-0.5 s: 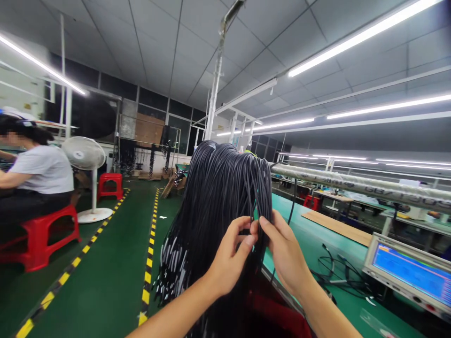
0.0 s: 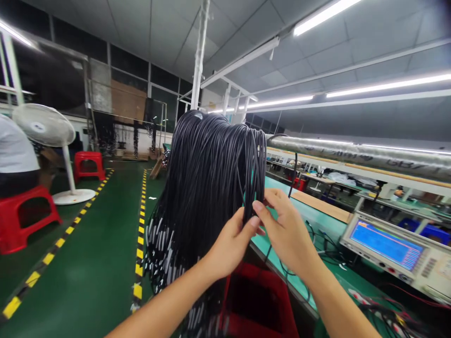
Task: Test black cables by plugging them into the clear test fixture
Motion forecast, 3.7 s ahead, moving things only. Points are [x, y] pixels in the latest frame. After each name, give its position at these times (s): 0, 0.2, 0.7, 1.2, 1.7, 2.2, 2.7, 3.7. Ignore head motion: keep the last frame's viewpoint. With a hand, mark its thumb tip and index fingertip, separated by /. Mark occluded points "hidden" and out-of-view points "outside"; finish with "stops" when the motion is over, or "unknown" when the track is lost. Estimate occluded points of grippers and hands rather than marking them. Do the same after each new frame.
bunch of black cables: [254, 192] [256, 192] [255, 195] [259, 197] [263, 197] [260, 196] [260, 194] [259, 189]
left hand: [259, 218]/[264, 213] [259, 217]/[258, 216] [256, 216]/[253, 213] [253, 216]/[251, 215] [244, 214]/[248, 213] [248, 217]/[248, 217] [247, 214]/[246, 213] [229, 204]/[232, 209]
right hand: [257, 204]/[248, 192] [260, 201]/[253, 194] [264, 201]/[261, 206] [266, 203]/[266, 210] [265, 197]/[264, 208] [247, 199]/[245, 201] [247, 198]/[246, 197] [248, 196]/[247, 205]

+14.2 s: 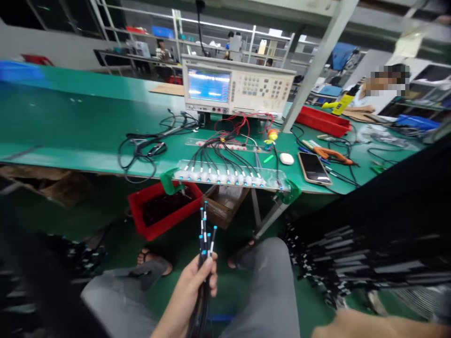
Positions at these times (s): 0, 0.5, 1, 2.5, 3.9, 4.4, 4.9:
bunch of black cables: [204, 272] [208, 270] hidden [218, 247] [218, 249] [220, 249] [217, 246]
black cable with blue connector: hidden hidden hidden hidden hidden [231, 219] [239, 209]

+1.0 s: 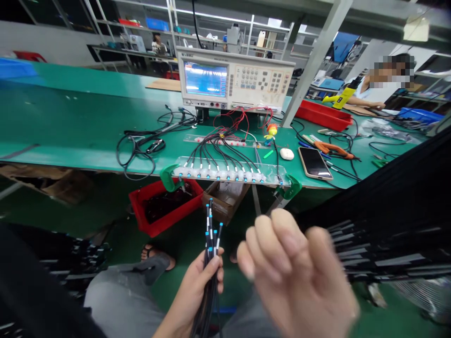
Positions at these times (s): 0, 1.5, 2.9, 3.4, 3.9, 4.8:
black cable with blue connector: hidden hidden hidden [230, 216] [238, 205] [246, 199]

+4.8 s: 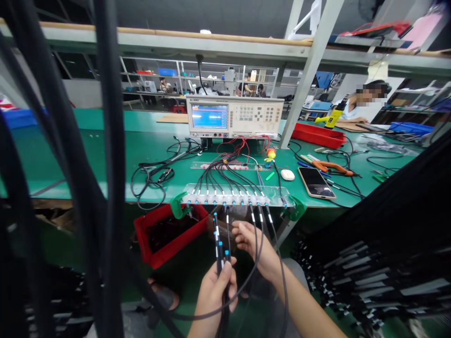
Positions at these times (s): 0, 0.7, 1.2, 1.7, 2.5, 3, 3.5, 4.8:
bunch of black cables: [223, 274] [224, 284] [215, 282] [213, 276] [206, 287] [204, 284] [200, 270] [199, 279]
black cable with blue connector: hidden [234, 234] [239, 224] [243, 220] stops
black cable with blue connector: hidden hidden hidden hidden [216, 260] [230, 225] [233, 221] [233, 222]
left hand: [231, 260]/[236, 262] [232, 277]/[238, 281] [221, 268]/[227, 262] [222, 267]/[223, 264] [217, 261]/[221, 262] [215, 264]/[214, 261] [209, 262]/[213, 262] [208, 264]/[213, 262]
right hand: [242, 221]/[234, 222] [235, 221]/[230, 221] [240, 215]/[234, 212] [243, 210]/[240, 206] [219, 251]/[214, 251] [231, 214]/[230, 220] [233, 208]/[234, 214] [223, 217]/[218, 223]

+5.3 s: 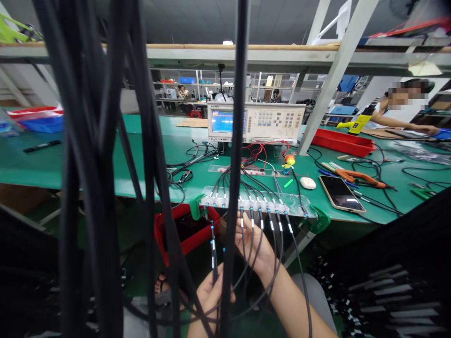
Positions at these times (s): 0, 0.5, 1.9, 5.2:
bunch of black cables: [217, 284] hidden [208, 288] [194, 290]
black cable with blue connector: hidden [222, 262] [231, 226] [231, 226]
black cable with blue connector: hidden hidden [213, 243] [221, 225]
right hand: [244, 214]/[240, 214] [219, 257]/[219, 258] [214, 228]/[209, 230] [194, 249]/[190, 252]

